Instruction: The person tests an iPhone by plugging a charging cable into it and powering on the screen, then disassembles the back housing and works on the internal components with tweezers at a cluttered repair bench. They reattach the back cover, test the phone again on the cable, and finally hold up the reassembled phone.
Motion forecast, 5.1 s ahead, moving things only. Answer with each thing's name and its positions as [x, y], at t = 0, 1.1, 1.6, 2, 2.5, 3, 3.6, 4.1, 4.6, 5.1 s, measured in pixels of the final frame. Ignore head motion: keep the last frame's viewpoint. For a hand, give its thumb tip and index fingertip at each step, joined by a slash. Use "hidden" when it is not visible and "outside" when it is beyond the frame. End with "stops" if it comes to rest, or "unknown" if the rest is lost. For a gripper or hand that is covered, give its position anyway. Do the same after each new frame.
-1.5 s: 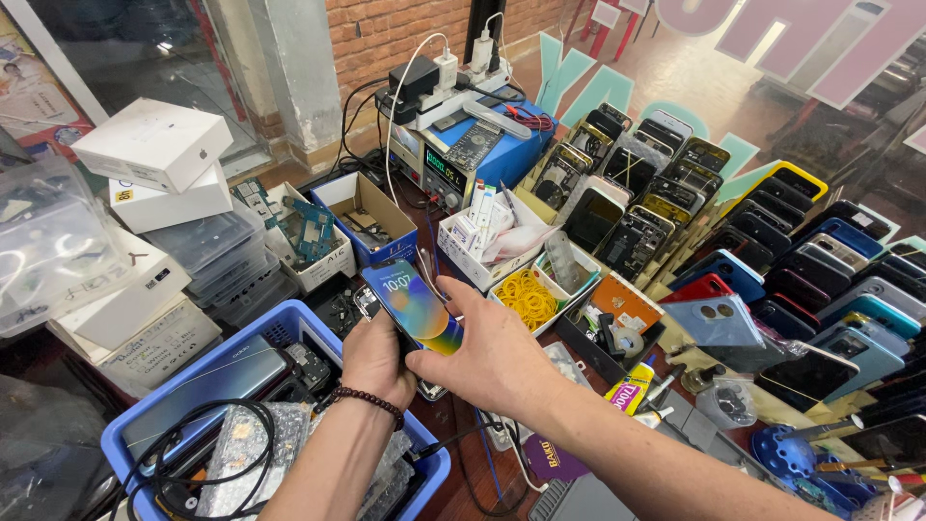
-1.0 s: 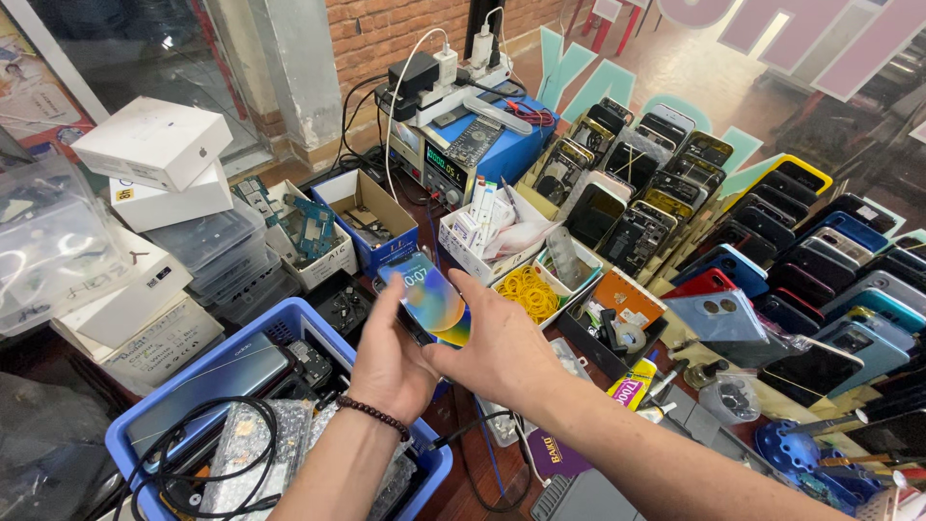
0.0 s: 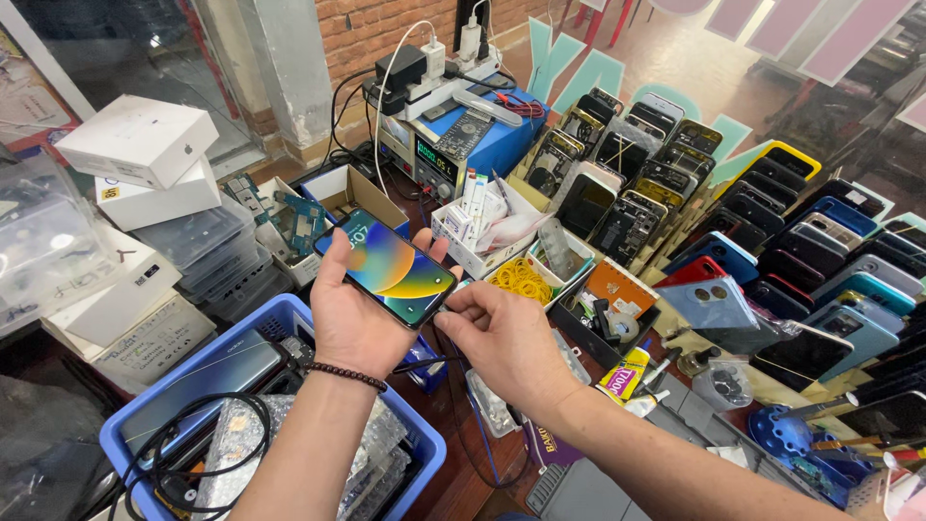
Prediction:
iPhone with colorful lock screen: [385, 269] [384, 277] [385, 279] [379, 278] [378, 276] [374, 270] [376, 269] [330, 250] [443, 308] [710, 423]
black charging cable: [477, 427] [506, 400] [495, 422] [512, 427] [506, 425] [502, 416] [503, 415] [513, 411] [527, 422] [527, 422]
left hand: [335, 232]/[397, 228] [336, 239]/[389, 242] [341, 240]/[382, 246] [351, 230]/[387, 240] [355, 228]/[384, 236] [351, 224]/[379, 232] [347, 220]/[382, 229] [286, 204]/[334, 214] [430, 255]/[461, 271] [735, 368]/[747, 397]
right hand: [441, 319]/[447, 310] [442, 314]/[436, 315] [438, 323]/[442, 319] [438, 316]/[442, 315] [438, 332]/[441, 326] [436, 325]/[439, 319] [436, 325]/[444, 317] [465, 315]/[454, 292] [538, 379]/[534, 370] [792, 489]/[800, 458]

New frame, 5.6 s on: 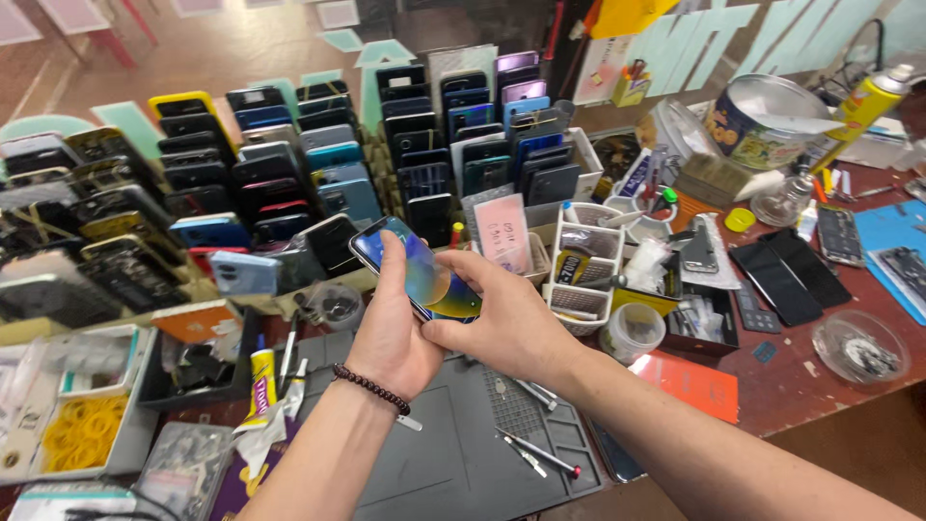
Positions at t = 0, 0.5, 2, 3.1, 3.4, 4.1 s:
iPhone with colorful lock screen: [417, 272] [620, 254] outside outside outside outside
left hand: [381, 236]/[443, 248] [578, 194]/[654, 232] outside outside outside outside
right hand: [430, 332]/[438, 256] [626, 309]/[650, 246] outside outside outside outside

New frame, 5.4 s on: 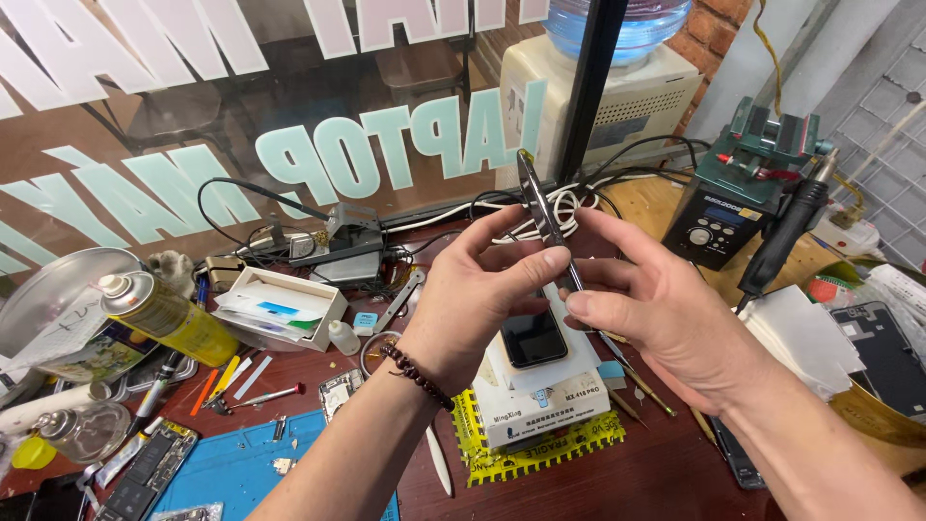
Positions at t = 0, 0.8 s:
opened phone housing with exposed internals: [547, 220] [602, 275]
left hand: [552, 256]/[526, 209] [432, 309]/[437, 303]
right hand: [582, 297]/[568, 218] [581, 290]/[609, 269]

